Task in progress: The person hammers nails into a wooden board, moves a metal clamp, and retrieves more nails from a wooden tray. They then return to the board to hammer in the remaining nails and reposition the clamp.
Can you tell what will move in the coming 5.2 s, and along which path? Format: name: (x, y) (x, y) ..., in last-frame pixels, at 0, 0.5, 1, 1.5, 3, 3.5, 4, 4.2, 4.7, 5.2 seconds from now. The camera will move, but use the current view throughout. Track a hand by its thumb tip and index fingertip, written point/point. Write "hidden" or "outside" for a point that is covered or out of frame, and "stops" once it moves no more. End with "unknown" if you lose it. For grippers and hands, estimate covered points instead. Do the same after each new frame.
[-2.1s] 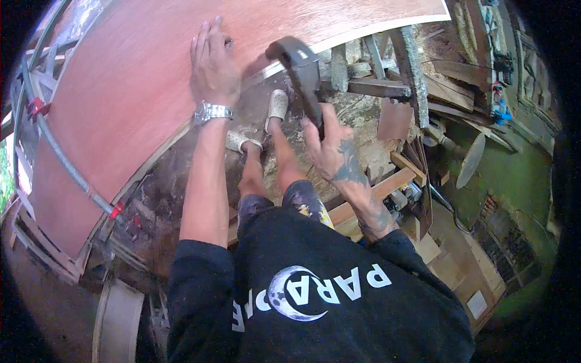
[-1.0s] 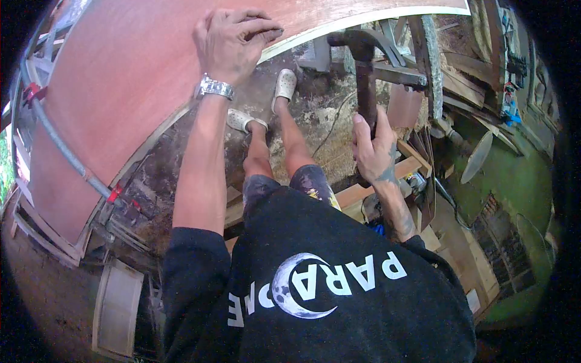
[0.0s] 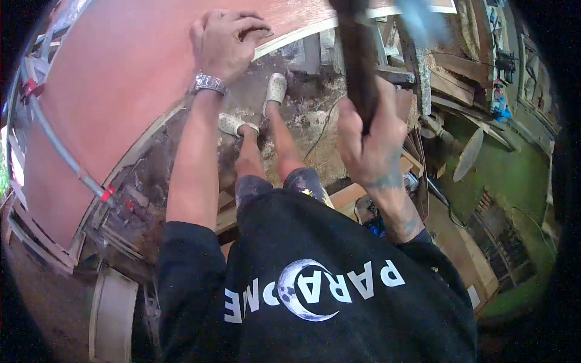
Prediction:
claw hammer: (358, 50) (307, 55) (331, 72) (388, 28) (331, 90) (299, 80) (266, 81) (270, 84) (260, 95) (257, 89)
small nail: hidden hidden hidden hidden (217, 45) (222, 55) (219, 58) stops
left hand: (264, 33)/(262, 27) (251, 25)/(249, 17) (248, 25)/(248, 14) (269, 24)/outside (215, 53)/(216, 45) (214, 53)/(216, 48) (209, 62)/(214, 53) (214, 62)/(217, 53) (210, 60)/(214, 52) (203, 56)/(211, 49)
right hand: (347, 96)/(360, 76) (320, 94)/(325, 80) (316, 100)/(326, 81) (380, 47)/(387, 42) (325, 118)/(325, 119) (294, 116)/(297, 117) (269, 128)/(277, 113) (267, 131)/(275, 118) (262, 133)/(271, 114) (262, 132)/(275, 119)

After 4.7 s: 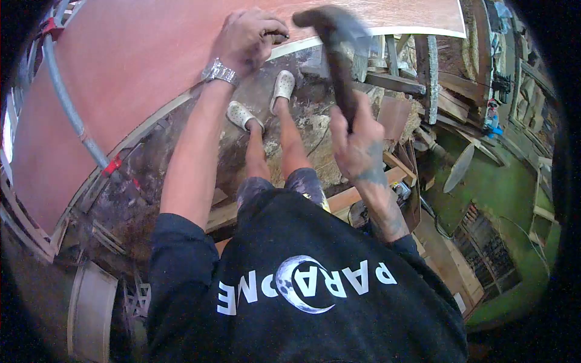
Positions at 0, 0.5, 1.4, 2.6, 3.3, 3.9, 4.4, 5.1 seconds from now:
claw hammer: (340, 73) (339, 67) (333, 73) (419, 48) (387, 71) (322, 109) (318, 112) (329, 44)
small nail: hidden hidden hidden hidden (199, 33) (221, 52) (222, 54) hidden
left hand: (274, 36)/(281, 29) (268, 30)/(278, 26) (259, 21)/(273, 10) outside (192, 36)/(197, 26) (217, 56)/(220, 53) (221, 57)/(221, 54) (218, 56)/(224, 48)
right hand: (337, 106)/(345, 92) (338, 106)/(347, 97) (329, 104)/(337, 91) (418, 64)/(421, 59) (376, 82)/(375, 77) (310, 137)/(308, 138) (309, 141)/(311, 142) (340, 72)/(348, 64)

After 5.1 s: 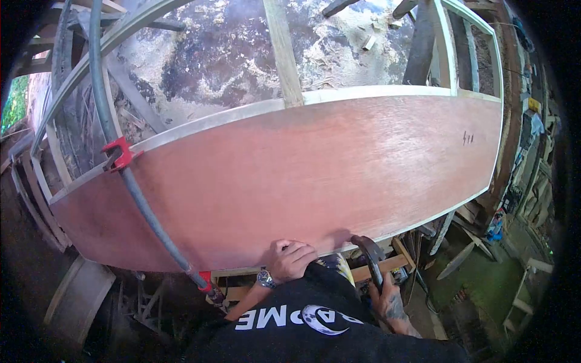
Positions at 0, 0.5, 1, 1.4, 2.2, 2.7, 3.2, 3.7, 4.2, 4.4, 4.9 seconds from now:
claw hammer: (374, 265) (368, 264) (370, 243) (356, 239) (356, 239) (356, 239) (356, 239) (356, 239) (356, 239) (356, 236) (372, 282)
left hand: (309, 257)/(315, 255) (311, 258)/(315, 258) (313, 262)/(311, 256) (197, 298)/(197, 296) (118, 198)/(114, 188) (116, 199)/(109, 190) (207, 277)/(207, 275) (215, 266)/(215, 262) (215, 268)/(216, 266) (258, 281)/(259, 279) (322, 257)/(324, 255)
right hand: (371, 286)/(379, 277) (364, 285)/(374, 279) (357, 260)/(370, 255) (313, 281)/(319, 279) (230, 304)/(215, 286) (231, 293)/(224, 284) (226, 300)/(232, 291) (232, 298)/(242, 296) (278, 293)/(283, 290) (345, 260)/(360, 257) (345, 294)/(346, 296)

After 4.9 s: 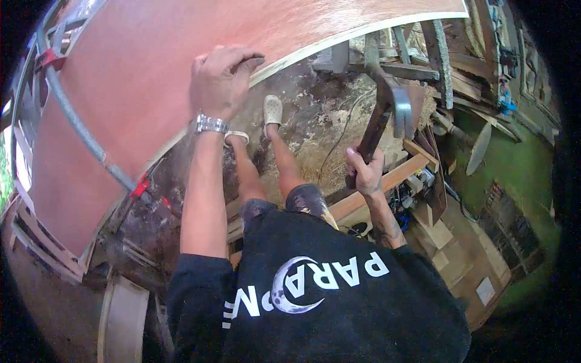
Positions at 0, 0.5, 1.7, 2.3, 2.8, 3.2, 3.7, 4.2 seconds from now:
claw hammer: (379, 116) (385, 115) (252, 123) (345, 86) (340, 86) (307, 104) (308, 104) (275, 94)
small nail: (261, 60) (265, 59) hidden (232, 83) (233, 82) (232, 80) (233, 82) hidden
left hand: (256, 63)/(258, 59) (259, 60)/(260, 56) (176, 80)/(174, 78) (229, 85)/(225, 81) (228, 83)/(225, 79) (226, 85)/(224, 79) (226, 84)/(226, 79) (211, 83)/(207, 79)
right hand: (347, 149)/(352, 156) (363, 153)/(366, 153) (269, 153)/(271, 136) (343, 117)/(347, 113) (338, 120)/(342, 112) (314, 152)/(316, 129) (303, 158)/(306, 129) (296, 137)/(300, 118)

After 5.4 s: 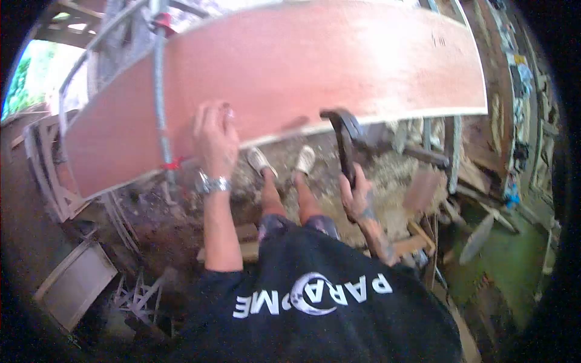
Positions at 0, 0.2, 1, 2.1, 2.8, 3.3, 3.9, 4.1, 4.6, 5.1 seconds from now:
claw hammer: (344, 147) (346, 146) (333, 140) (348, 97) (348, 97) (351, 99) (366, 145) (339, 168) (301, 150) (293, 150)
left hand: (230, 113)/(224, 105) (256, 107)/(240, 91) (261, 106)/(243, 87) (269, 157)/(246, 132) (386, 125)/(384, 115) (332, 131)/(330, 129) (250, 130)/(250, 128) (256, 132)/(256, 129) stops
right hand: (342, 177)/(347, 170) (345, 174)/(349, 168) (333, 164)/(338, 158) (396, 80)/(400, 76) (403, 74)/(400, 81) (371, 120)/(371, 105) (354, 182)/(356, 176) (336, 191)/(338, 193) (305, 178)/(310, 163) (300, 174)/(305, 161)

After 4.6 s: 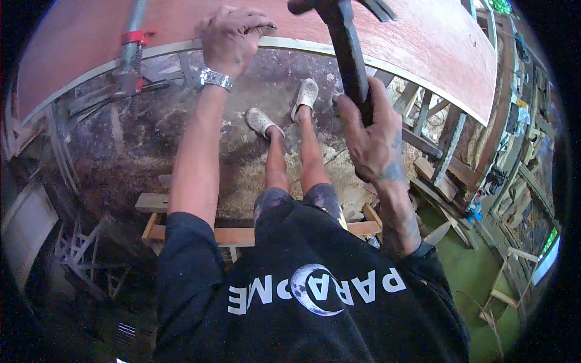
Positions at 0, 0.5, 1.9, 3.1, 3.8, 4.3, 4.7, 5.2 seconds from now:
claw hammer: (350, 56) (338, 52) (318, 55) (452, 59) (415, 57) (342, 66) (242, 38) (243, 50)
left hand: (265, 28)/(267, 23) (262, 29)/(268, 25) (253, 23)/(249, 17) (446, 41)/(440, 30) (205, 29)/(207, 25) (196, 27)/(198, 23) (197, 32)/(196, 28) (195, 34)/(195, 29)
right hand: (343, 99)/(355, 79) (332, 93)/(345, 77) (319, 93)/(332, 81) (455, 26)/(450, 30) (415, 79)/(423, 82) (348, 98)/(322, 110) (231, 97)/(247, 89) (222, 101)/(248, 89)

